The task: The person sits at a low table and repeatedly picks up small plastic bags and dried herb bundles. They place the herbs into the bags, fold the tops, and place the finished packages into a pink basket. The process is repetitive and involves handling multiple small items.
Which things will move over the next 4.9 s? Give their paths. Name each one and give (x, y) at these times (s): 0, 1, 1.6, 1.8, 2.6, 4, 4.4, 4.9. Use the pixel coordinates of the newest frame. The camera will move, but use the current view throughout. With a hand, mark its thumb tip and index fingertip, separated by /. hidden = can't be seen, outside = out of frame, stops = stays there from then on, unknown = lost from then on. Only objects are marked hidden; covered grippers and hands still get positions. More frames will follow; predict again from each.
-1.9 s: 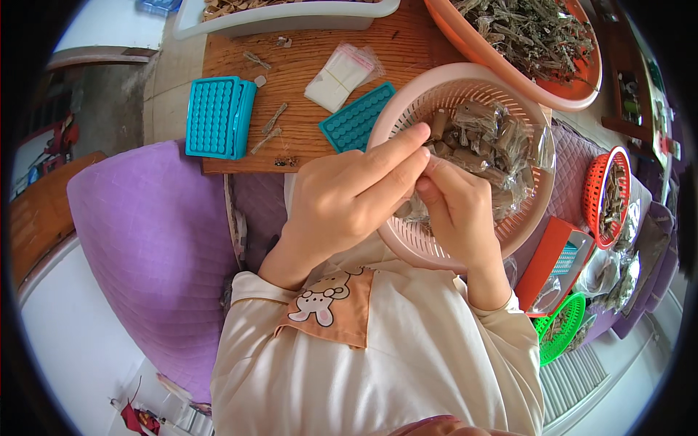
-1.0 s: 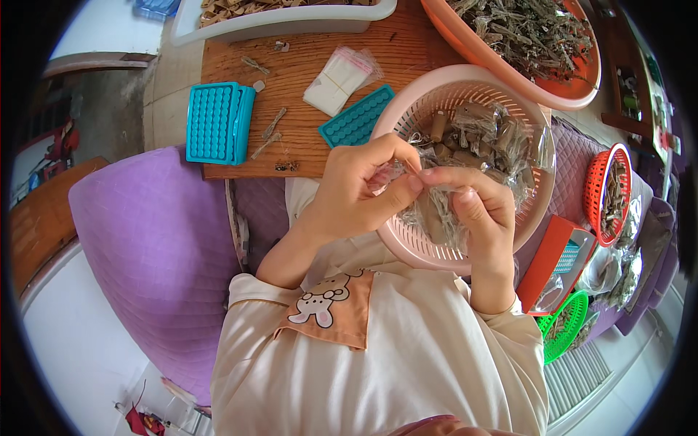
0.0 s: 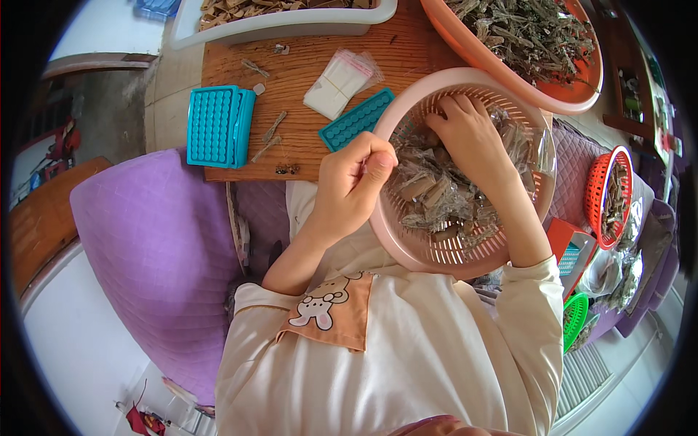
brown cardboard tube: (430, 137) (422, 144) (410, 173) (425, 165) (405, 152) (402, 147) (411, 136) (417, 144)
small dried herb bundle: hidden (361, 148) (403, 196) (411, 186) (388, 168) (397, 172) (400, 162) (406, 169)
small clear plastic bag: hidden hidden hidden hidden (333, 53) (362, 167) stops
bunch of pink plastic seal strips: hidden (335, 172) hidden hidden hidden (333, 181) (326, 187) (322, 192)
left hand: (391, 156)/(389, 165) (358, 165)/(345, 143) (398, 199)/(385, 189) (385, 172)/(377, 166) (325, 62)/(316, 65) (370, 178)/(358, 152) (374, 190)/(359, 159) (374, 192)/(354, 159)
right hand: (446, 128)/(440, 120) (423, 161)/(421, 136) (420, 180)/(410, 158) (433, 177)/(423, 150) (407, 166)/(397, 143) (421, 148)/(416, 116) (431, 143)/(427, 106) (437, 146)/(426, 118)

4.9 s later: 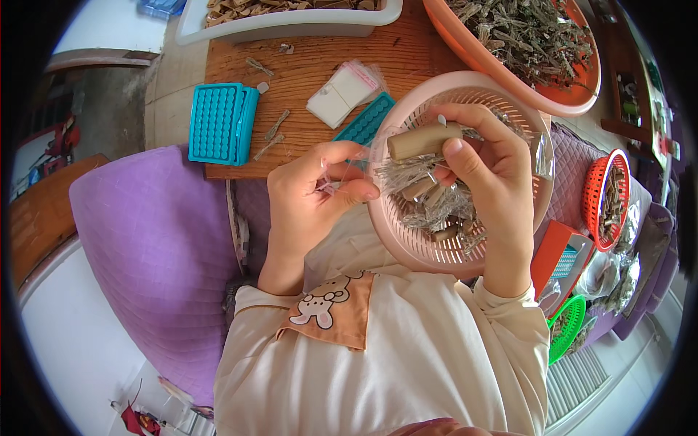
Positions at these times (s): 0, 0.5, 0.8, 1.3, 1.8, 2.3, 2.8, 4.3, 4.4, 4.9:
brown cardboard tube: (423, 141) (413, 141) (401, 160) (411, 159) (406, 164) (398, 171) (396, 168) (424, 176) (430, 174) (454, 154)
small dried herb bundle: (411, 166) (404, 166) (407, 174) (411, 187) hidden hidden hidden hidden hidden (433, 181)
small clear plastic bag: (363, 166) (364, 164) (367, 175) (372, 181) (371, 184) (374, 183) (377, 180) (390, 177) (394, 176) (407, 170)
bunch of pink plastic seal strips: (327, 186) (334, 188) (346, 190) (348, 191) (352, 194) (357, 191) (355, 184) (362, 180) (361, 178) (354, 176)
left hand: (378, 187)/(360, 155) (380, 183)/(357, 146) (392, 190)/(377, 150) (392, 199)/(386, 155) (397, 195)/(387, 155) (398, 198)/(385, 160) (401, 190)/(389, 150) (408, 191)/(400, 160) (406, 190)/(402, 160) (402, 187)/(397, 160)
right hand: (442, 143)/(432, 117) (429, 147)/(425, 111) (420, 168)/(426, 131) (425, 166)/(439, 130) (422, 178)/(435, 152) (409, 193)/(418, 162) (413, 198)/(416, 158) (427, 193)/(426, 157) (434, 190)/(435, 155) (461, 172)/(473, 134)

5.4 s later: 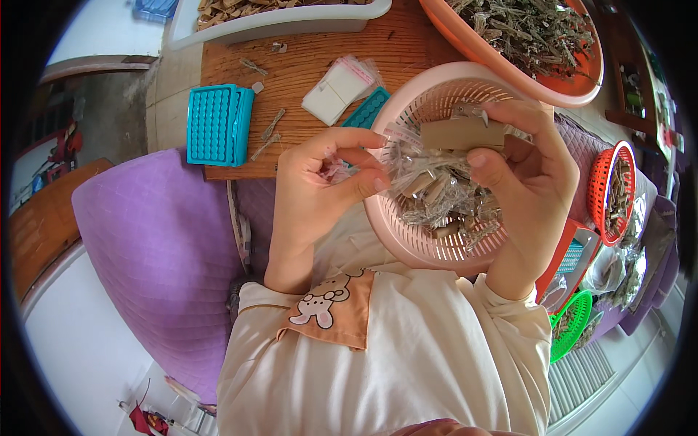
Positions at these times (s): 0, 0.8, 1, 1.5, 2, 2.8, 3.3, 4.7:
brown cardboard tube: (462, 134) (438, 144) (435, 141) (419, 160) (418, 159) (431, 151) (420, 151) (399, 164)
small dried herb bundle: (442, 160) (421, 169) (419, 166) (407, 182) (409, 180) (414, 178) (409, 177) hidden
small clear plastic bag: (395, 156) (380, 159) (379, 160) (365, 167) (364, 146) (371, 151) (367, 169) (386, 177)
bunch of pink plastic seal strips: (335, 170) (329, 181) (326, 186) (342, 178) (327, 165) (342, 173) (344, 182) (348, 187)
left hand: (388, 182)/(378, 139) (387, 196)/(370, 147) (390, 199)/(369, 149) (393, 181)/(383, 145) (375, 161)/(363, 125) (392, 174)/(388, 135) (396, 177)/(382, 135) (399, 191)/(394, 147)
right hand: (463, 159)/(485, 111) (449, 160)/(462, 128) (445, 159)/(457, 129) (435, 186)/(441, 139) (413, 188)/(455, 157) (435, 174)/(458, 129) (430, 169)/(439, 137) (422, 188)/(431, 157)

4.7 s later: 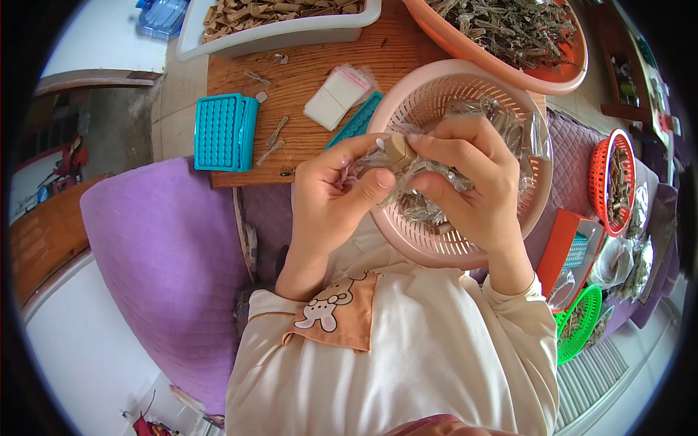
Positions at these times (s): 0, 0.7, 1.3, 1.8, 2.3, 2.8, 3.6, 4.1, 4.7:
brown cardboard tube: (395, 153) (396, 170) (387, 169) (405, 166) (408, 174) (390, 168) (401, 184) (411, 200) (433, 228)
small dried herb bundle: hidden hidden (406, 177) (417, 169) (411, 159) (398, 156) (406, 150) (411, 158) (425, 177)
small clear plastic bag: (384, 166) (391, 172) (395, 164) (404, 158) (411, 166) (399, 169) (405, 183) (407, 195) (422, 213)
bunch of pink plastic seal strips: (349, 177) (353, 187) hidden hidden (359, 160) (330, 146) (329, 134) (327, 139) (343, 165)
left hand: (396, 176)/(390, 140) (399, 188)/(393, 150) (385, 175)/(392, 137) (394, 173)/(364, 134) (400, 157)/(394, 138) (365, 130)/(360, 124) (368, 119)/(357, 113) (369, 120)/(358, 116) (391, 140)/(371, 132)
right hand: (418, 175)/(423, 143) (399, 198)/(412, 161) (416, 206)/(413, 119) (415, 187)/(410, 141) (422, 192)/(411, 146) (406, 196)/(400, 149) (426, 204)/(406, 164) (452, 212)/(415, 166) (494, 226)/(422, 195)

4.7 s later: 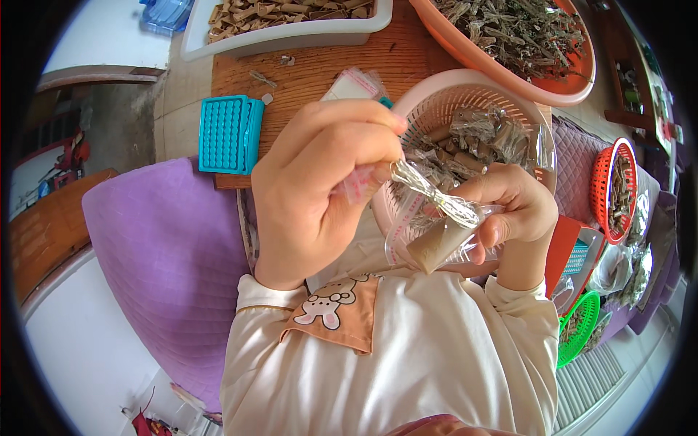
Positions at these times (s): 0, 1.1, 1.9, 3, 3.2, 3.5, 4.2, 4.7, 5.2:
brown cardboard tube: (440, 242) (420, 171) (436, 161) (426, 175) (424, 175) (426, 177) (428, 180) (487, 196) (524, 198)
small dried herb bundle: (435, 194) (436, 152) (460, 142) (440, 165) hidden hidden hidden hidden hidden
small clear plastic bag: (430, 227) (421, 153) (443, 151) (426, 164) (419, 165) (417, 196) (426, 176) (488, 197) (524, 196)
bunch of pink plastic seal strips: (356, 183) hidden hidden hidden hidden hidden hidden hidden (95, 93)
left hand: (405, 160)/(384, 149) (437, 191)/(411, 143) (339, 137)/(363, 147) (337, 153)/(366, 152) (412, 178)/(404, 161) (407, 157)/(410, 148) (384, 151)/(395, 159) (408, 172)/(397, 169) (93, 98)/(93, 101)
right hand: (499, 242)/(429, 208) (437, 160)/(409, 139) (461, 143)/(423, 125) (455, 143)/(415, 125) (437, 160)/(414, 136) (420, 188)/(410, 157) (472, 170)/(431, 155) (512, 163)/(511, 170) (537, 164)/(545, 187)

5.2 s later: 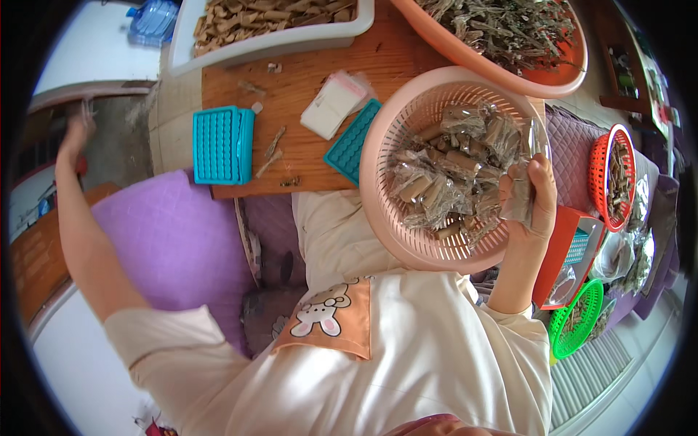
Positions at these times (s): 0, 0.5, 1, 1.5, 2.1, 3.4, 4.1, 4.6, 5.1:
brown cardboard tube: (517, 196) (494, 136) (457, 117) stops
small clear plastic bag: (517, 194) (494, 136) (458, 116) stops
brown cardboard tube: (449, 230) (449, 230) (446, 230) (461, 219) (423, 202) (434, 157) (430, 160) (427, 137) (395, 161)
small dried herb bundle: hidden hidden hidden (437, 226) (410, 222) (429, 189) (426, 189) (422, 158) (403, 187)
small clear plastic bag: hidden hidden hidden hidden hidden hidden (313, 68) (355, 129) (379, 165)
left hand: (85, 117)/(85, 120) (164, 110)/(168, 98) (452, 185)/(453, 171) (431, 236)/(435, 216) (395, 223)/(387, 208) (323, 95)/(308, 81) (314, 76)/(311, 73) (357, 164)/(346, 134) (389, 184)/(384, 151)
right hand: (530, 160)/(539, 182) (533, 143)/(524, 129) (458, 238)/(454, 229) (462, 236)/(448, 210) (428, 208)/(412, 195) (433, 171)/(438, 145) (428, 174)/(432, 145) (433, 157)/(462, 117) (416, 169)/(418, 140)

